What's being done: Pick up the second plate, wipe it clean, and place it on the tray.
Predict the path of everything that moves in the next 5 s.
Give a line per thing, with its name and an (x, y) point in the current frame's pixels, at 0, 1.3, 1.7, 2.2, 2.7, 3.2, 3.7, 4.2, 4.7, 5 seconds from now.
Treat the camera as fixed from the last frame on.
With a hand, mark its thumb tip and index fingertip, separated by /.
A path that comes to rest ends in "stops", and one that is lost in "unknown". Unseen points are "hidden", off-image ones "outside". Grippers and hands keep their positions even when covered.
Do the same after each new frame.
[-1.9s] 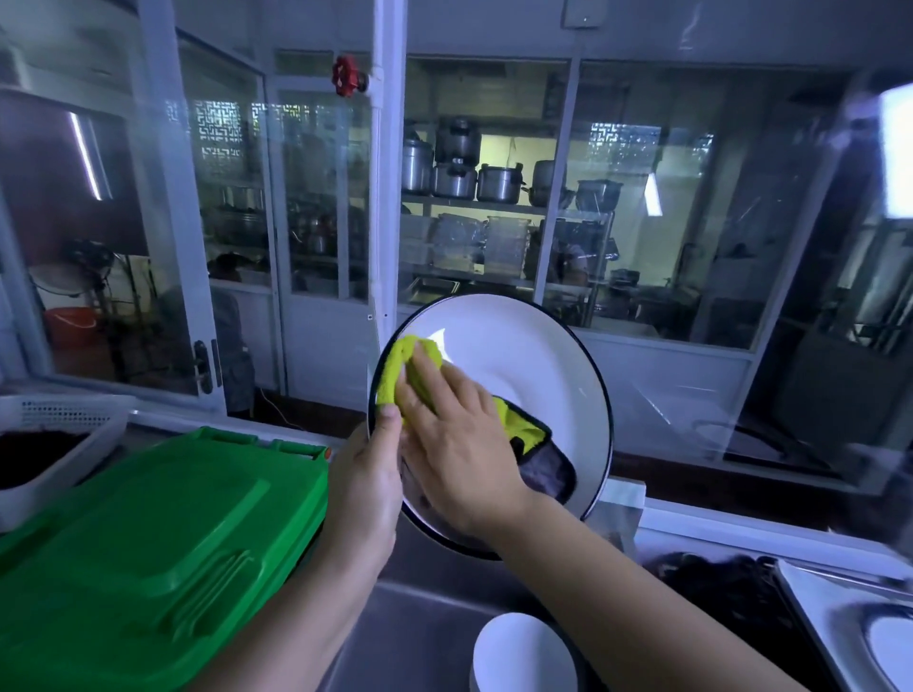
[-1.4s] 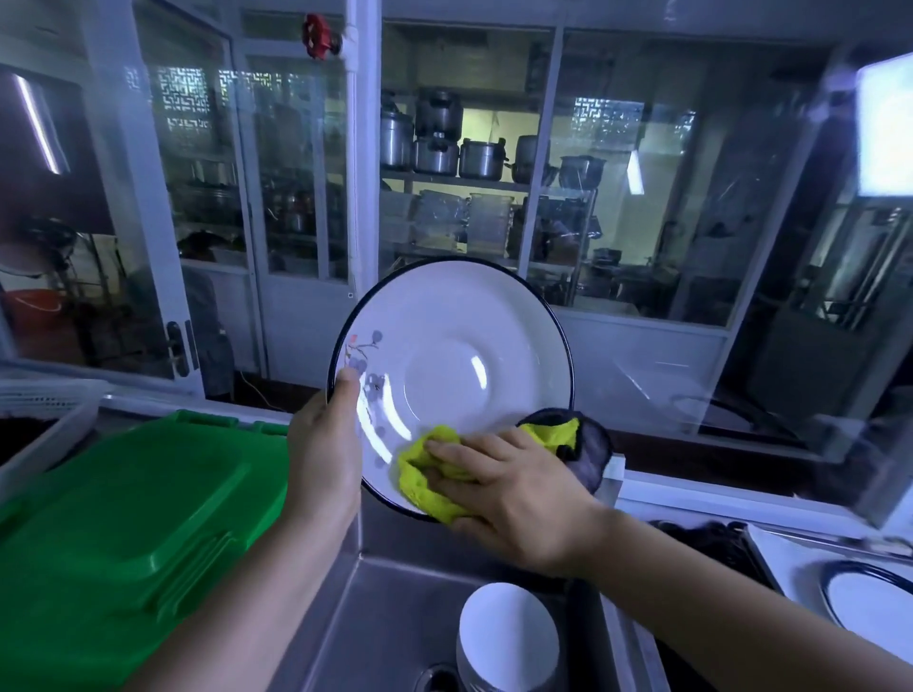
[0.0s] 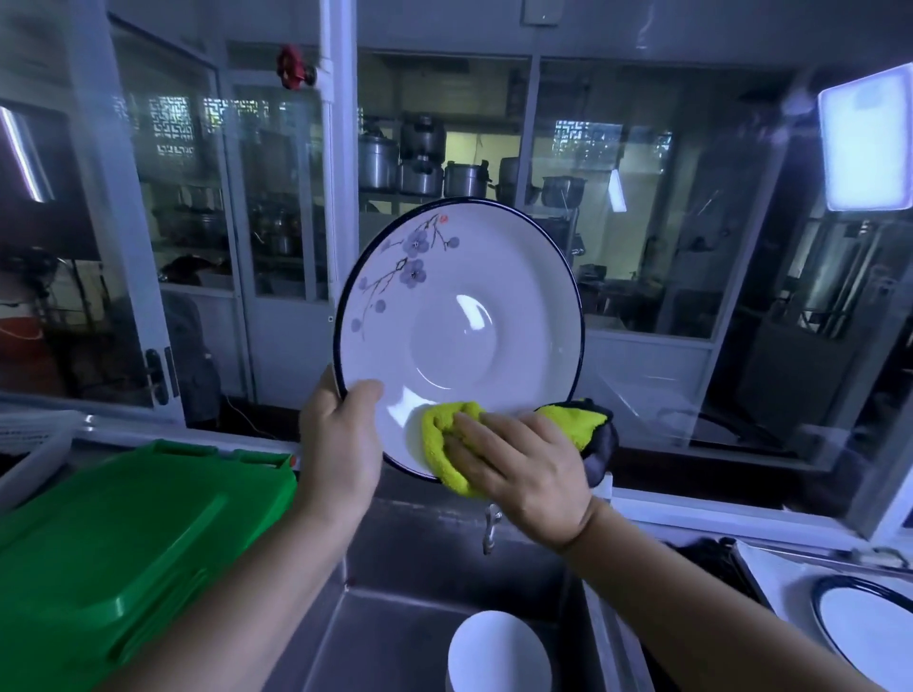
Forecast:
black-rimmed white floral deep plate: (458, 342) (464, 339) (451, 354) (475, 398) (478, 416) (448, 399) (450, 400) (478, 420) (465, 486) (454, 510)
yellow and dark grey cloth: (511, 445) (550, 431) (514, 443) (481, 388) (466, 386) (517, 429) (524, 458) (550, 468) (550, 501) (574, 437)
left hand: (378, 386)/(387, 390) (394, 370)/(399, 351) (382, 395)/(391, 379) (393, 395)/(404, 395) (397, 398)/(416, 386) (351, 370)/(379, 368) (357, 374)/(383, 377) (431, 461)/(407, 366) (440, 548)/(406, 510) (458, 515)/(434, 501)
right hand: (465, 438)/(452, 435) (500, 421)/(491, 418) (457, 466)/(465, 435) (415, 418)/(408, 360) (421, 413)/(410, 355) (468, 450)/(471, 415) (493, 464)/(475, 461) (507, 474)/(512, 489) (522, 535)/(520, 513) (535, 450)/(564, 419)

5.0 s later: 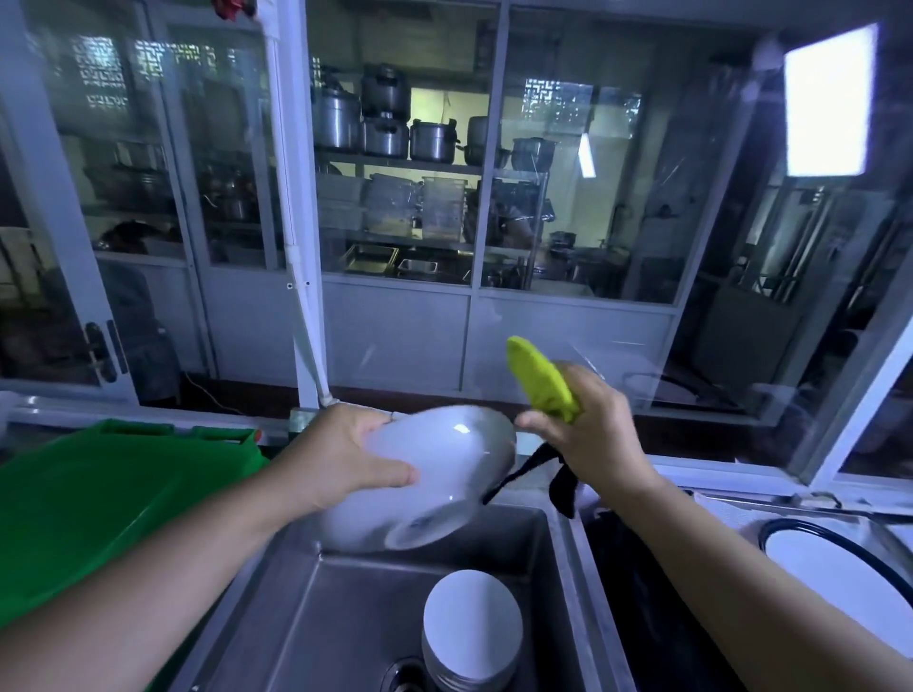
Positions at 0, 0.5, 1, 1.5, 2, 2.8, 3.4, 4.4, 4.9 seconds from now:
black-rimmed white floral deep plate: (422, 478) (426, 434) (416, 441) (435, 364) (437, 405) (435, 396) (447, 401) (432, 368) (420, 354)
yellow and dark grey cloth: (545, 399) (468, 418) (459, 408) (513, 458) (556, 453) (539, 373) (565, 463) (537, 419) (504, 387)
left hand: (426, 483)/(401, 470) (412, 429)/(408, 400) (425, 442)/(422, 411) (380, 374)/(385, 335) (372, 359)/(402, 333) (415, 406)/(426, 361) (398, 356)/(429, 326) (382, 374)/(392, 321) (374, 350)/(379, 320)
right hand: (505, 414)/(534, 382) (422, 431)/(413, 393) (415, 414)/(428, 325) (526, 353)/(525, 357) (548, 374)/(551, 372) (517, 333)/(533, 288) (557, 377)/(552, 391) (534, 356)/(527, 339) (471, 357)/(484, 298)

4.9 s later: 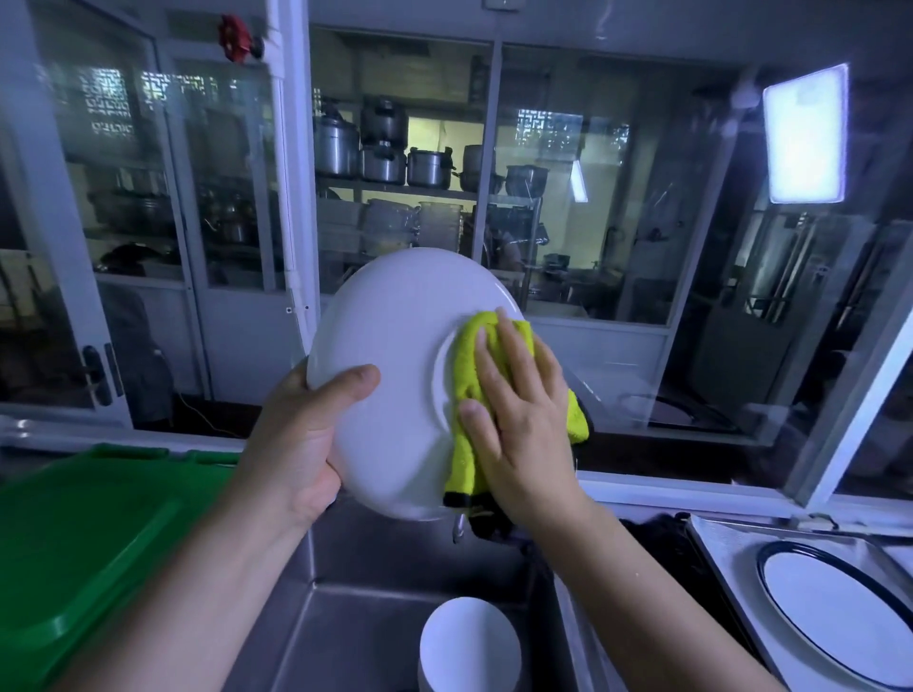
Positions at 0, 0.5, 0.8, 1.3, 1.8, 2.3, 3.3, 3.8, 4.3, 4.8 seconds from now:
black-rimmed white floral deep plate: (418, 382) (416, 394) (416, 400) (406, 382) (427, 373) (427, 376) (495, 533) (765, 567) (833, 582) (825, 602)
yellow and dark grey cloth: (499, 414) (511, 435) (458, 481) (456, 483) (476, 466) (527, 444) (579, 515) outside outside outside
left hand: (374, 379)/(378, 350) (358, 386)/(369, 351) (360, 383)/(366, 360) (358, 350)/(355, 337) (371, 341)/(386, 346) (368, 401)/(383, 354) (468, 537)/(477, 512) (837, 602)/(819, 574) (900, 643)/(903, 627) (847, 672)/(876, 661)
right hand: (467, 384)/(479, 327) (503, 390)/(496, 355) (461, 436)/(445, 400) (445, 471)/(443, 399) (450, 465)/(460, 393) (534, 376)/(546, 345) (581, 430)/(562, 459) outside outside outside

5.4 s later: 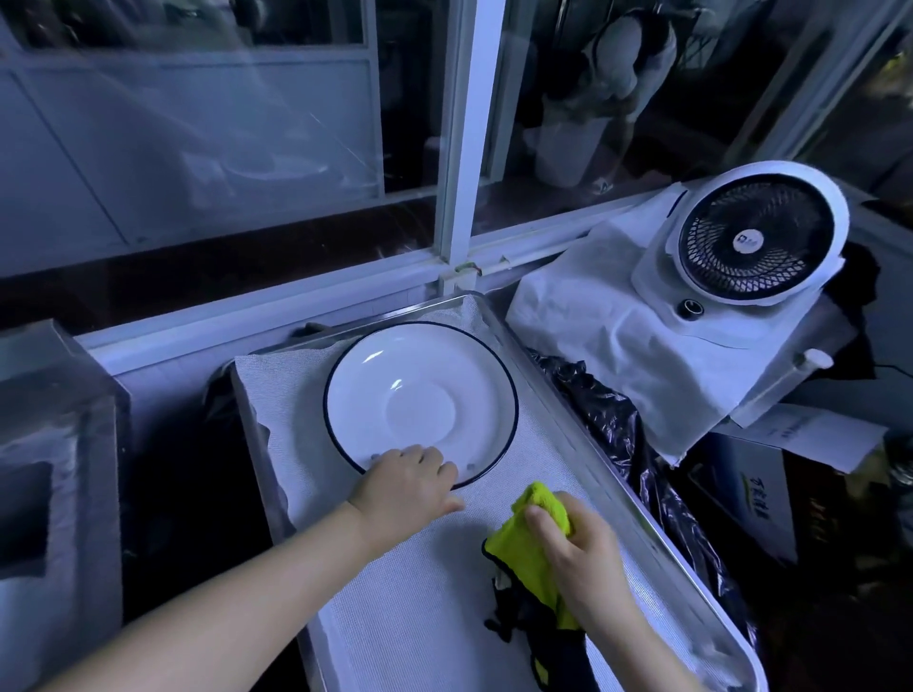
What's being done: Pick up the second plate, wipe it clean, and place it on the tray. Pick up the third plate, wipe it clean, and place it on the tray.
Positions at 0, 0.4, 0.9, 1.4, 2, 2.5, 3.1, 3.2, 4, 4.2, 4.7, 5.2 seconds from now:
black-rimmed white floral deep plate: (421, 405) (411, 386) stops
yellow and dark grey cloth: (531, 564) (436, 491) (437, 488) (425, 511) outside outside outside outside outside outside hidden hidden
left hand: (452, 535)/(423, 498) (357, 517)/(354, 462) (339, 511)/(338, 484) (245, 548)/(248, 493) outside outside outside outside unknown
right hand: (522, 511)/(523, 528) (396, 500)/(395, 447) (430, 528)/(422, 484) (459, 512)/(404, 456) outside outside outside outside outside outside unknown

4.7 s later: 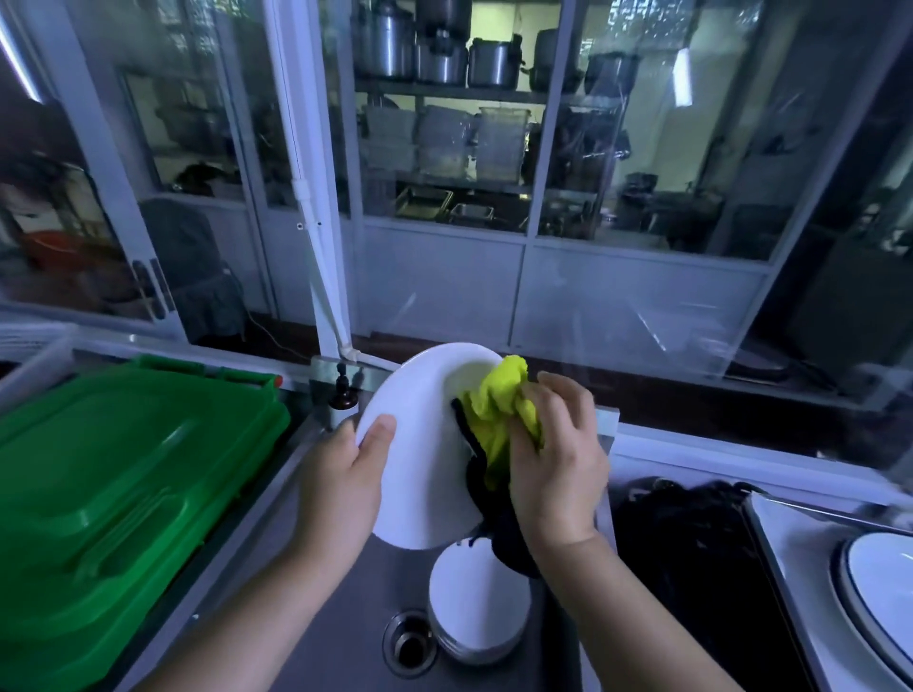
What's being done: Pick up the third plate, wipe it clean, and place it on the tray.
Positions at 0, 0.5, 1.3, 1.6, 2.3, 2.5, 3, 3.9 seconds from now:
yellow and dark grey cloth: (499, 435) (385, 449) (389, 379) (436, 394) (424, 376) (423, 364) (455, 393) (414, 351)
small plain white plate: (435, 445) (396, 395) (359, 447) (371, 398) (380, 416) (391, 423) (405, 342) (418, 360)
left hand: (388, 420)/(367, 466) (300, 332)/(334, 350) (313, 339)/(267, 395) (254, 325)/(236, 390) (354, 305)/(324, 354) (351, 298)/(304, 349) (271, 302)/(296, 341) (311, 265)/(356, 291)
right hand: (516, 425)/(517, 388) (343, 465)/(335, 416) (357, 340)/(406, 326) (449, 342)/(456, 360) (407, 334)/(419, 311) (409, 318)/(424, 308) (483, 348)/(471, 350) (334, 341)/(368, 268)

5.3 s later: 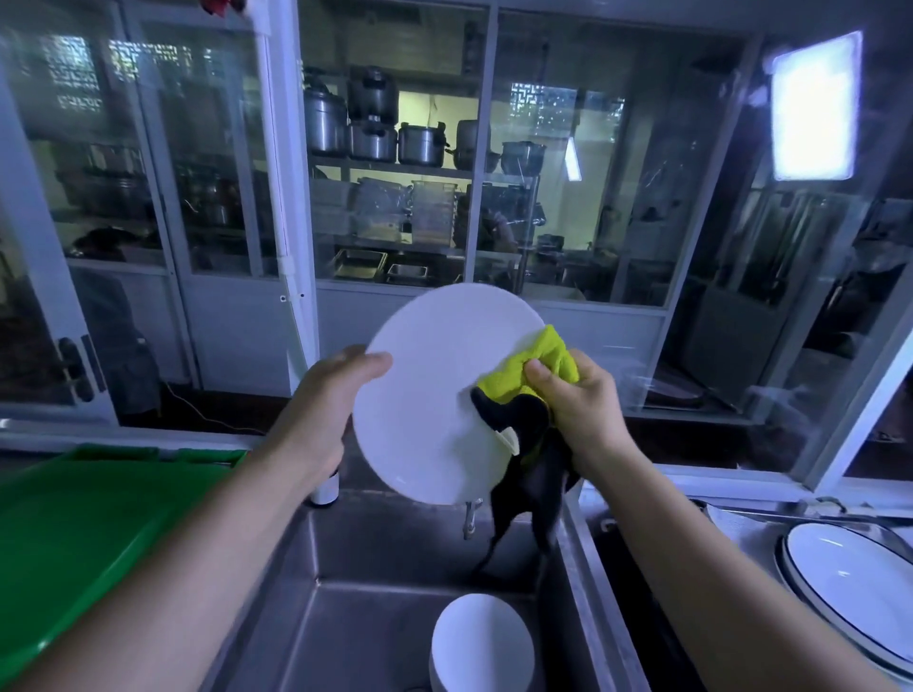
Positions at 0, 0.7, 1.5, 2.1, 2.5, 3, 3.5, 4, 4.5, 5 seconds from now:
yellow and dark grey cloth: (525, 407) (513, 427) (521, 434) (529, 459) (499, 485) (503, 418) (533, 417) (502, 455) (510, 438) (548, 468)
small plain white plate: (452, 394) (460, 355) (472, 368) (449, 415) (434, 401) (462, 421) (447, 419) (448, 422) (452, 461) (496, 412)
left hand: (391, 356)/(415, 364) (387, 353)/(408, 346) (389, 346)/(425, 347) (416, 355)/(425, 379) (384, 374)/(390, 376) (436, 385)/(445, 388) (407, 372)/(417, 373) (402, 381)/(414, 377) (459, 409)/(464, 424) (475, 450)/(482, 435)
right hand: (523, 367)/(527, 366) (513, 388)/(520, 389) (522, 397)/(530, 392) (503, 431)/(502, 417) (498, 491)/(483, 441) (471, 395)/(485, 378) (521, 400)/(508, 365) (494, 441)/(475, 431) (486, 350)/(459, 325) (570, 365)/(579, 388)

